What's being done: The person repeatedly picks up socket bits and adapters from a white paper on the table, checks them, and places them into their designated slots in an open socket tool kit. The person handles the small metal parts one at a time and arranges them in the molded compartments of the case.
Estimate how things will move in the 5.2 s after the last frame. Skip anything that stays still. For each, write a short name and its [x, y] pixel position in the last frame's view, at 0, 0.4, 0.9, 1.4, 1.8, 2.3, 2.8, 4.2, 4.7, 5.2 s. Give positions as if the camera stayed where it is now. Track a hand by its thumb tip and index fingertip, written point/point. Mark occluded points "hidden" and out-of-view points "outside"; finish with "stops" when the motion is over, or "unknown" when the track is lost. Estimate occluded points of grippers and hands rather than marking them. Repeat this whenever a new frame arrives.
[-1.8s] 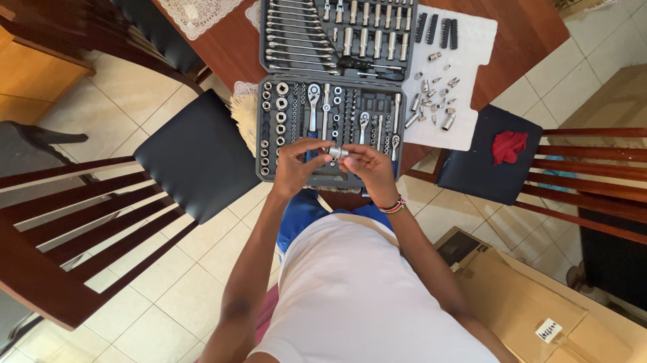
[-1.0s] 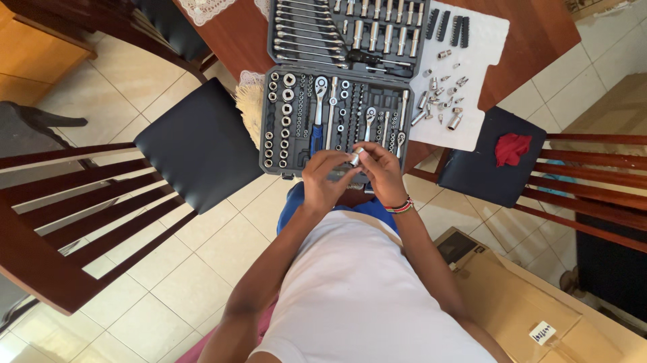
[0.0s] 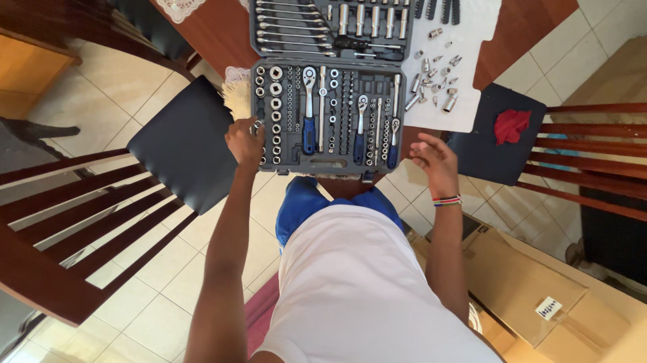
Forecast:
short chrome socket: [419, 54] [419, 54] [419, 54] [419, 54] [419, 54] [419, 54] [419, 54] [376, 142] stops
left hand: [262, 129]/[256, 120] [267, 129]/[263, 121] [267, 128]/[261, 122] [267, 128]/[263, 121] [267, 126]/[261, 118] [267, 128]/[260, 117] [323, 151]/[322, 143] [385, 148]/[386, 130] [379, 148]/[382, 139] [385, 149]/[387, 144]
right hand: [423, 145]/[420, 136] [424, 151]/[421, 143] [415, 150]/[412, 142] [414, 150]/[410, 143] [415, 151]/[411, 144] [424, 150]/[419, 145] [422, 103]/[418, 100] [388, 147]/[386, 135] [389, 155]/[388, 141] [393, 157]/[392, 144]

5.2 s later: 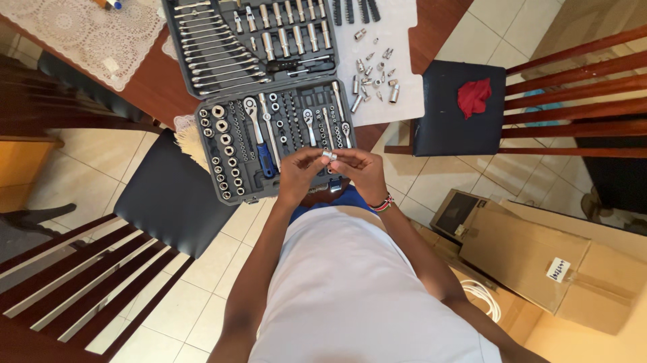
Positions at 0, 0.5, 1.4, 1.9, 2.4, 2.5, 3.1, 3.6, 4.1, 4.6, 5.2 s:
short chrome socket: [330, 155] [354, 136] [392, 141] [353, 167] [349, 170] [348, 170] [349, 167] [342, 179] [347, 167] stops
left hand: [327, 160]/[328, 154] [319, 158]/[312, 141] [334, 172]/[327, 171] [335, 171]/[333, 169] [329, 174]/[327, 174] [329, 174]/[326, 173] [346, 173]/[346, 160] [341, 185]/[339, 177] [329, 181]/[328, 171] stops
right hand: [336, 164]/[333, 152] [362, 139]/[360, 133] [396, 145]/[396, 140] [351, 168]/[353, 165] [348, 170]/[350, 162] [347, 170]/[350, 162] [356, 166]/[348, 169] [346, 180]/[344, 178] [347, 169]/[351, 165] [342, 166]/[347, 163] [349, 165]/[351, 163]

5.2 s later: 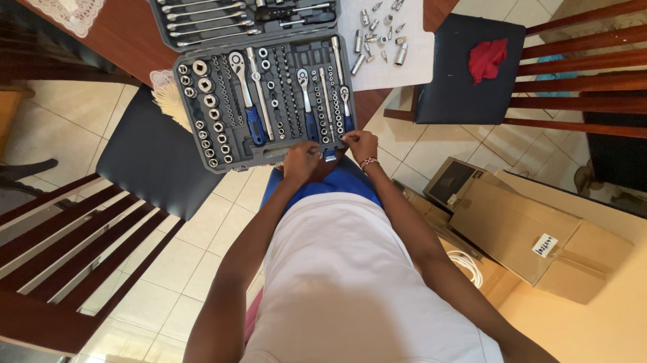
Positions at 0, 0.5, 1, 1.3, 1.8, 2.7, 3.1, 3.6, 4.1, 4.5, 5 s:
medium chrome socket adapter: [400, 40] [400, 40] [400, 40] [400, 40] [400, 40] [400, 40] [400, 40] [405, 16] [365, 80] [343, 116] [335, 142]
left hand: [318, 154]/[317, 146] [317, 155]/[316, 147] [314, 150]/[314, 143] [315, 148]/[314, 141] [316, 145]/[315, 139] [306, 139]/[305, 133] [304, 136]/[303, 131] [304, 138]/[304, 132] [341, 100]/[340, 85] [337, 120]/[339, 108] [330, 151]/[333, 131]
right hand: [345, 138]/[347, 136] [344, 138]/[345, 135] [350, 141]/[351, 135] [346, 140]/[348, 134] [340, 132]/[346, 133] [400, 55]/[405, 41] [397, 54]/[420, 45] [403, 22]/[403, 17] [368, 89]/[367, 76] [345, 129]/[351, 111] [340, 151]/[345, 133]

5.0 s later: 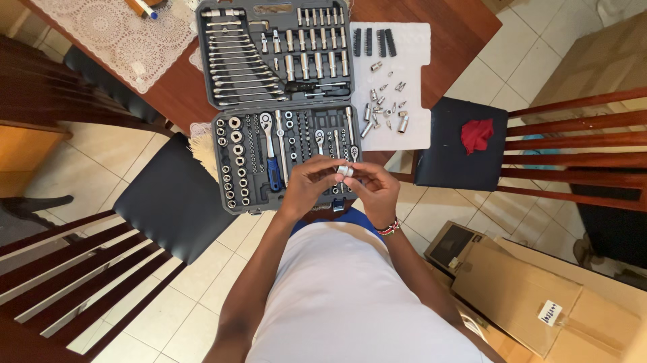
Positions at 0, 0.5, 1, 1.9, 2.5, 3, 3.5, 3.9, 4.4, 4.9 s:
medium chrome socket adapter: [346, 170] [344, 183] [337, 189] [320, 187] [338, 194] [340, 233] [339, 233] [342, 225] [373, 168] [401, 94]
left hand: [341, 178]/[344, 162] [336, 182]/[340, 173] [334, 196]/[335, 182] [305, 198]/[305, 182] [330, 201]/[334, 190] [335, 234]/[337, 227] [334, 238]/[334, 227] [338, 228]/[338, 219] [342, 208]/[345, 180] [341, 182]/[339, 161]
right hand: [349, 180]/[353, 166] [344, 194]/[354, 181] [342, 195]/[343, 180] [325, 193]/[323, 180] [341, 205]/[342, 190] [344, 244]/[345, 230] [342, 244]/[343, 231] [345, 236]/[345, 221] [376, 172]/[378, 165] [396, 90]/[400, 89]

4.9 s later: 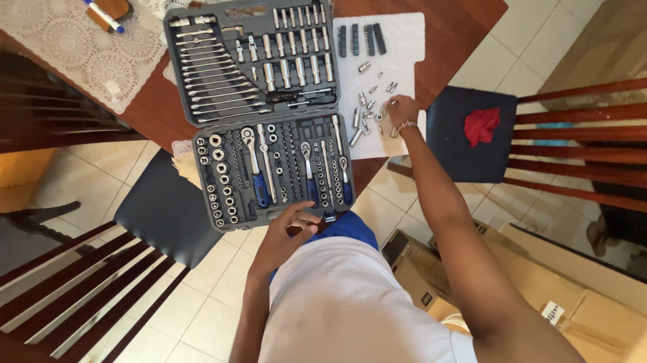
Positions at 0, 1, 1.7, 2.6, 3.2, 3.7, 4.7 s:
medium chrome socket adapter: [391, 103] [394, 117] stops
tiny chrome socket: [380, 74] [380, 74] [377, 72] [328, 206] [323, 227] [372, 193] [355, 152]
left hand: [314, 229]/[313, 205] [327, 197]/[325, 179] [300, 212]/[294, 196] [322, 215]/[321, 204] [318, 235]/[317, 227] [284, 220]/[283, 214] [274, 211]/[275, 203]
right hand: [385, 101]/[389, 99] [402, 96]/[405, 91] [378, 71]/[378, 71] [336, 209]/[333, 198] [328, 221]/[322, 215] [382, 194]/[378, 187] [360, 154]/[360, 150]

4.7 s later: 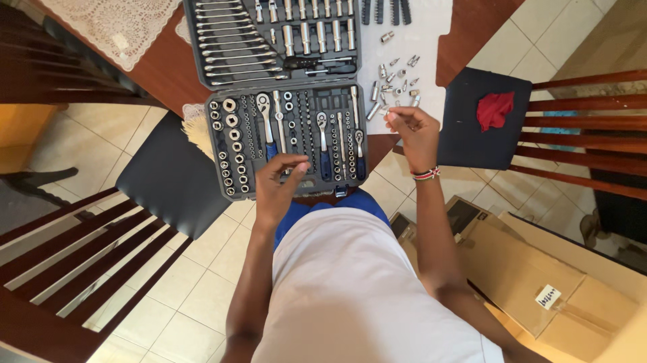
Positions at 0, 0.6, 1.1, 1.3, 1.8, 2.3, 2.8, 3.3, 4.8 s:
tiny chrome socket: [386, 114] [352, 130] [352, 128] [353, 126] [351, 128] [350, 128] [355, 123] [346, 149] [350, 126]
left hand: [305, 166]/[305, 158] [312, 162]/[313, 155] [305, 162]/[306, 153] [306, 163]/[306, 153] [308, 165]/[309, 155] [308, 165]/[308, 155] [317, 159]/[317, 150] [344, 153]/[344, 143] [318, 156]/[315, 135]
right hand: [392, 115]/[391, 112] [353, 131]/[357, 130] [350, 127]/[351, 126] [351, 129]/[350, 123] [349, 126]/[350, 124] [348, 128]/[353, 130] [362, 123]/[361, 130] [356, 149]/[349, 152] [348, 127]/[354, 130]

